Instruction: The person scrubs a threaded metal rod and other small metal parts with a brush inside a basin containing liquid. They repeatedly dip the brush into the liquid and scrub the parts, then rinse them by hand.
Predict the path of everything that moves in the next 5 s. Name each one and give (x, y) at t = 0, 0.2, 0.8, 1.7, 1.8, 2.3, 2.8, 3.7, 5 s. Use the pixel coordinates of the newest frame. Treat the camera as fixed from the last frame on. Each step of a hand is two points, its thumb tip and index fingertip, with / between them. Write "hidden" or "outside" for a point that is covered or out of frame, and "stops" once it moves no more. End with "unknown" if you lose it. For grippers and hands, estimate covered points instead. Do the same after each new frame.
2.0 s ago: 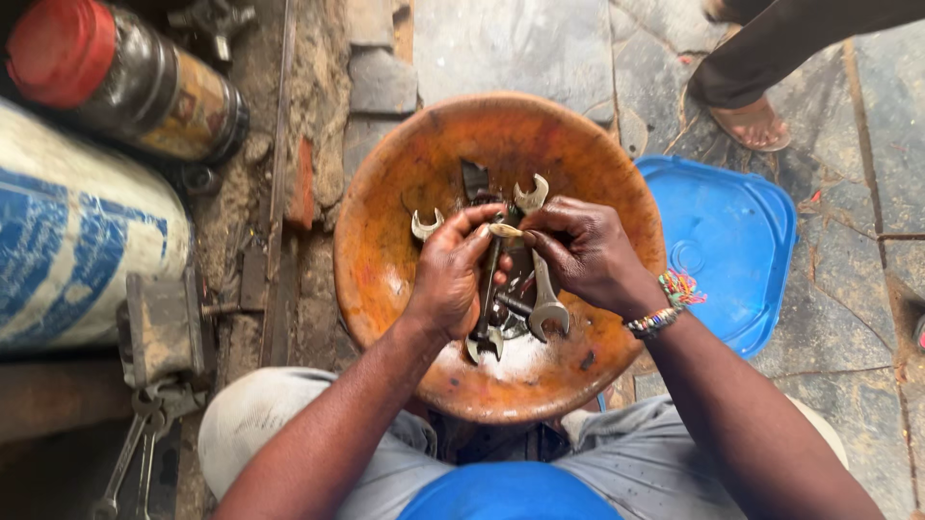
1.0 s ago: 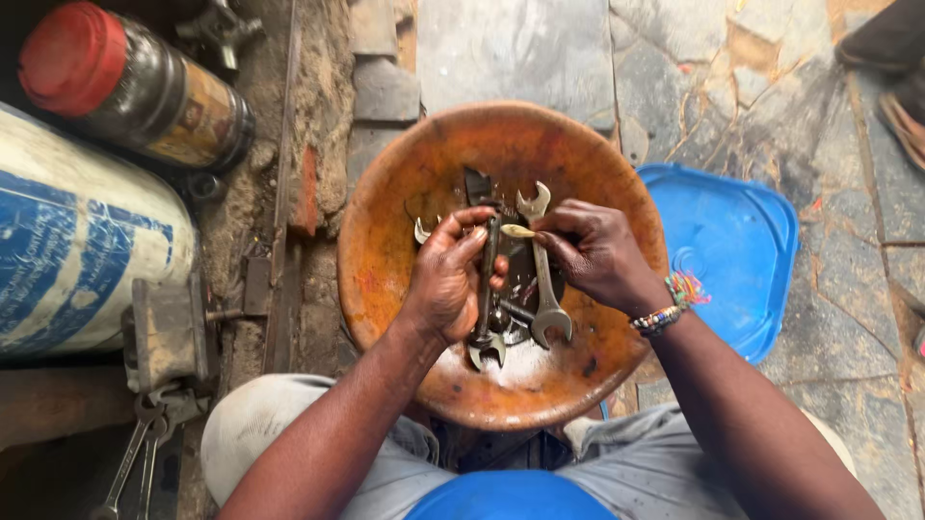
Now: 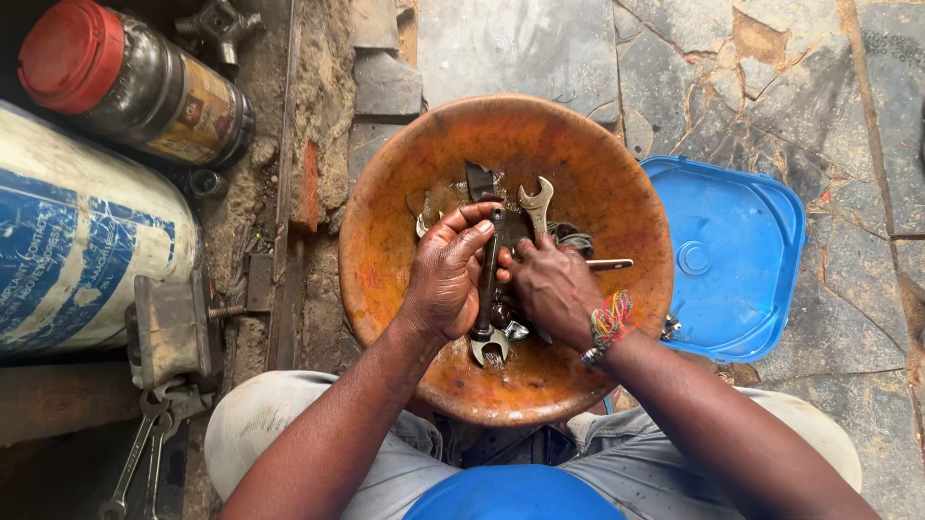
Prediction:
dark threaded metal rod: (488, 273) (487, 270) (492, 278) (492, 277) (493, 269) (490, 271) (505, 281) (498, 276) (498, 274)
worn cream toothbrush: (601, 264) (535, 234) (523, 219) (547, 217) (536, 212) (535, 217) (556, 206) (526, 213) (531, 220)
left hand: (485, 225)/(494, 208) (481, 219)/(494, 207) (485, 226)/(504, 208) (488, 221)/(501, 201) (489, 223)/(501, 204) (484, 220)/(494, 208) (506, 232)/(520, 233) (509, 234)/(510, 204) (506, 237)/(514, 203)
right hand: (519, 278)/(511, 262) (552, 244)/(550, 242) (539, 228)/(542, 223) (554, 219)/(555, 214) (552, 222)/(551, 217) (551, 226)/(556, 223) (529, 232)/(525, 231) (540, 223)/(546, 226) (547, 224)/(544, 220)

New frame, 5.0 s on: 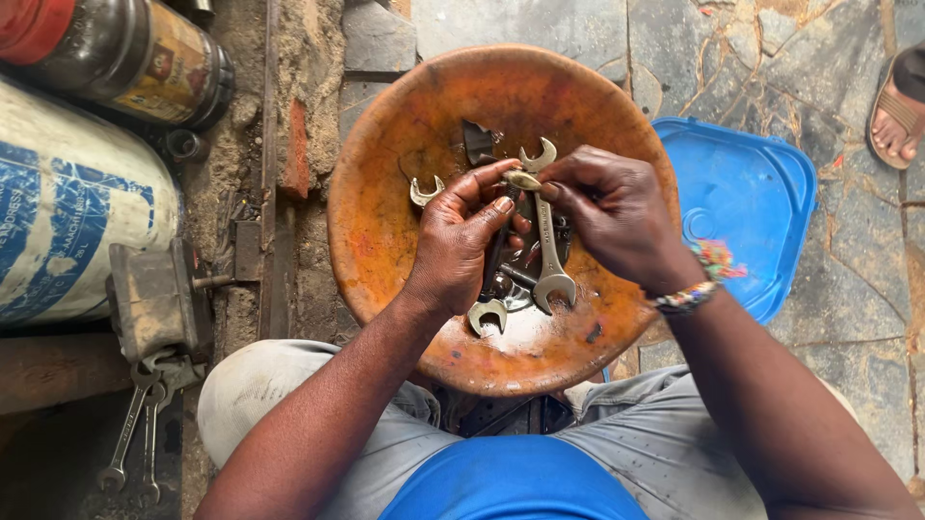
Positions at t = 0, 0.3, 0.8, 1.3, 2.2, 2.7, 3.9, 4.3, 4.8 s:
left hand: (506, 202)/(515, 165) (494, 194)/(505, 159) (499, 193)/(512, 161) (508, 204)/(511, 161) (502, 199)/(511, 166) (494, 195)/(506, 165) (492, 194)/(507, 167) (492, 191)/(509, 169) (475, 182)/(492, 158)
right hand: (550, 188)/(547, 184) (551, 182)/(547, 183) (551, 192)/(553, 186) (558, 186)/(560, 184) (543, 202)/(547, 194) (555, 185)/(559, 184) (548, 191)/(550, 184) (546, 188)/(547, 180) (549, 203)/(553, 204)

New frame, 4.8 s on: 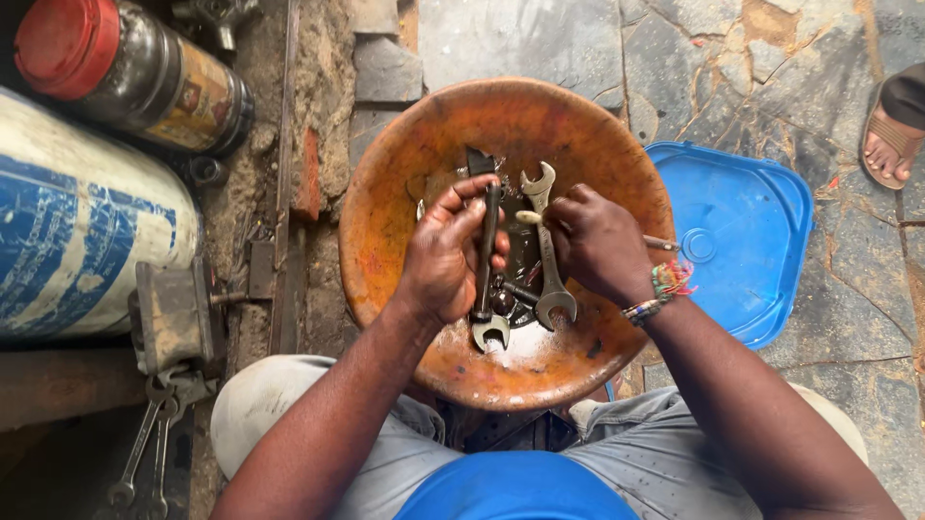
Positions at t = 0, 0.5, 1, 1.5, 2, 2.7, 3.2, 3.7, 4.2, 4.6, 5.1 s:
worn cream toothbrush: (538, 218) (630, 253) (553, 194) (530, 195) (541, 204) (544, 202) (533, 194) (522, 208) (537, 202) (524, 212) (538, 209)
left hand: (477, 204)/(492, 182) (483, 210)/(483, 174) (505, 222)/(511, 190) (502, 219)/(513, 192) (491, 216)/(507, 190) (485, 214)/(504, 187) (480, 207)/(496, 196) (489, 214)/(509, 198) (485, 207)/(504, 190) (485, 214)/(503, 197) (485, 209)/(503, 190)
right hand: (548, 223)/(551, 223) (541, 254)/(528, 249) (562, 200)/(560, 195) (550, 206)/(550, 204) (549, 208)/(548, 205) (553, 203)/(551, 199) (543, 204)/(541, 200) (538, 213)/(539, 208) (545, 210)/(546, 205) (540, 219)/(543, 215) (547, 217)/(549, 211)

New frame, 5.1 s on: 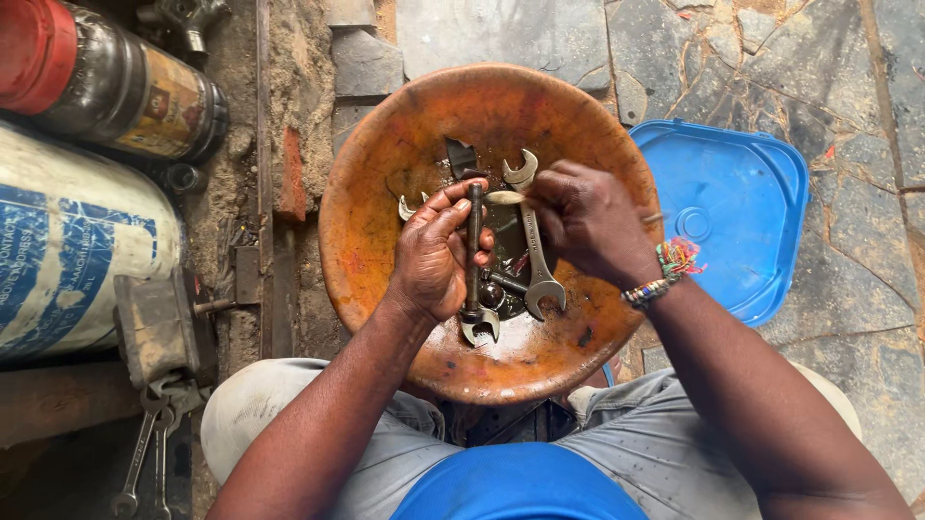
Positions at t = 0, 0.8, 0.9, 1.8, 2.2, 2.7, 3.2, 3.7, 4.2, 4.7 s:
worn cream toothbrush: (517, 198) (526, 196) (521, 221) (505, 191) (506, 184) (514, 190) (520, 180) (503, 194) (521, 190) (506, 193)
right hand: (527, 206)/(529, 200) (538, 202)/(542, 202) (543, 223)/(534, 223) (525, 198)/(519, 191) (527, 192)/(526, 187) (526, 195)/(524, 189) (528, 187)/(527, 182) (521, 199)/(522, 195) (528, 195)/(527, 189) (525, 203)/(526, 198)

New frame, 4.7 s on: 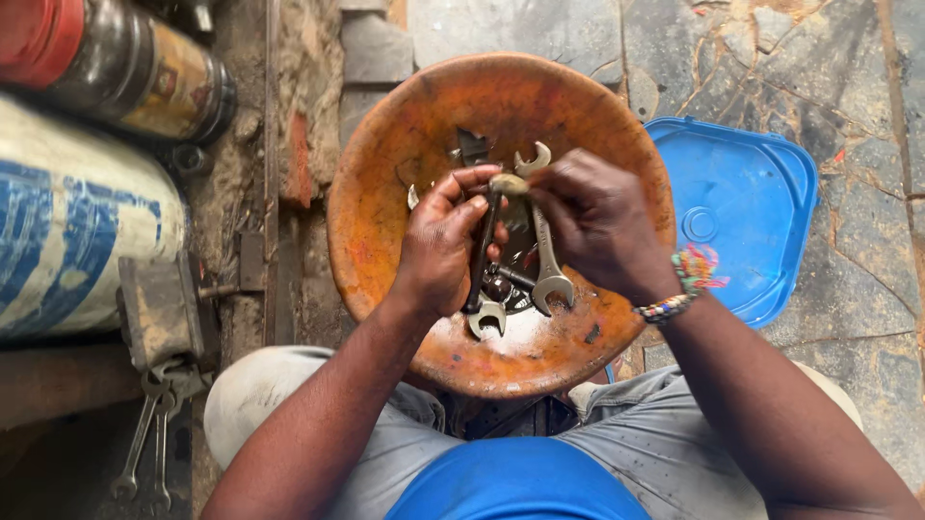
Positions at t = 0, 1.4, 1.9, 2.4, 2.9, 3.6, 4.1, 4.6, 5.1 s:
worn cream toothbrush: (522, 186) (524, 188) (534, 187) (521, 191) (536, 187) (531, 183) (516, 186) (592, 237) (521, 172)
left hand: (480, 201)/(494, 176) (482, 196)/(494, 171) (480, 192)/(494, 171) (478, 196)/(487, 174) (468, 189)/(476, 168) (471, 194)/(485, 173) (479, 195)/(490, 172) (465, 193)/(471, 164) (482, 196)/(490, 167)
right hand: (541, 197)/(542, 191) (539, 197)/(543, 192) (543, 194)/(544, 192) (541, 193)/(540, 187) (549, 199)/(544, 193) (541, 189)/(536, 189) (536, 197)/(537, 192) (515, 250)/(518, 248) (533, 182)/(536, 179)

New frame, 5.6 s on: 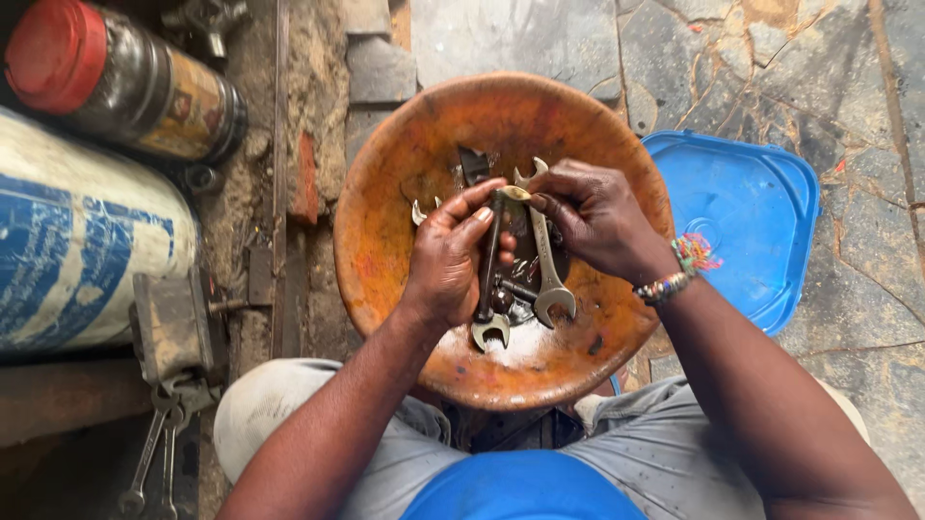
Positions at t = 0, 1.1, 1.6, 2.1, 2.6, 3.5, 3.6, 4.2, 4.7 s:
dark threaded metal rod: (490, 256) (480, 259) (484, 257) (474, 247) (453, 216) (569, 171) (574, 175) (574, 171) (526, 178)
worn cream toothbrush: (525, 196) (536, 196) (507, 208) (536, 198) (538, 212) (554, 233) (554, 233) (554, 233) hidden
left hand: (485, 209)/(499, 183) (472, 208)/(486, 185) (479, 207)/(491, 186) (464, 199)/(474, 174) (436, 174)/(442, 153) (467, 184)/(459, 164) (479, 193)/(478, 164) (496, 175)/(502, 178) (502, 193)/(515, 184)
right hand: (538, 199)/(535, 193) (541, 200)/(542, 195) (529, 216)/(524, 212) (541, 206)/(546, 202) (543, 218)/(543, 210) (597, 199)/(596, 189) (605, 204)/(602, 197) (598, 210)/(588, 212) (545, 217)/(534, 221)

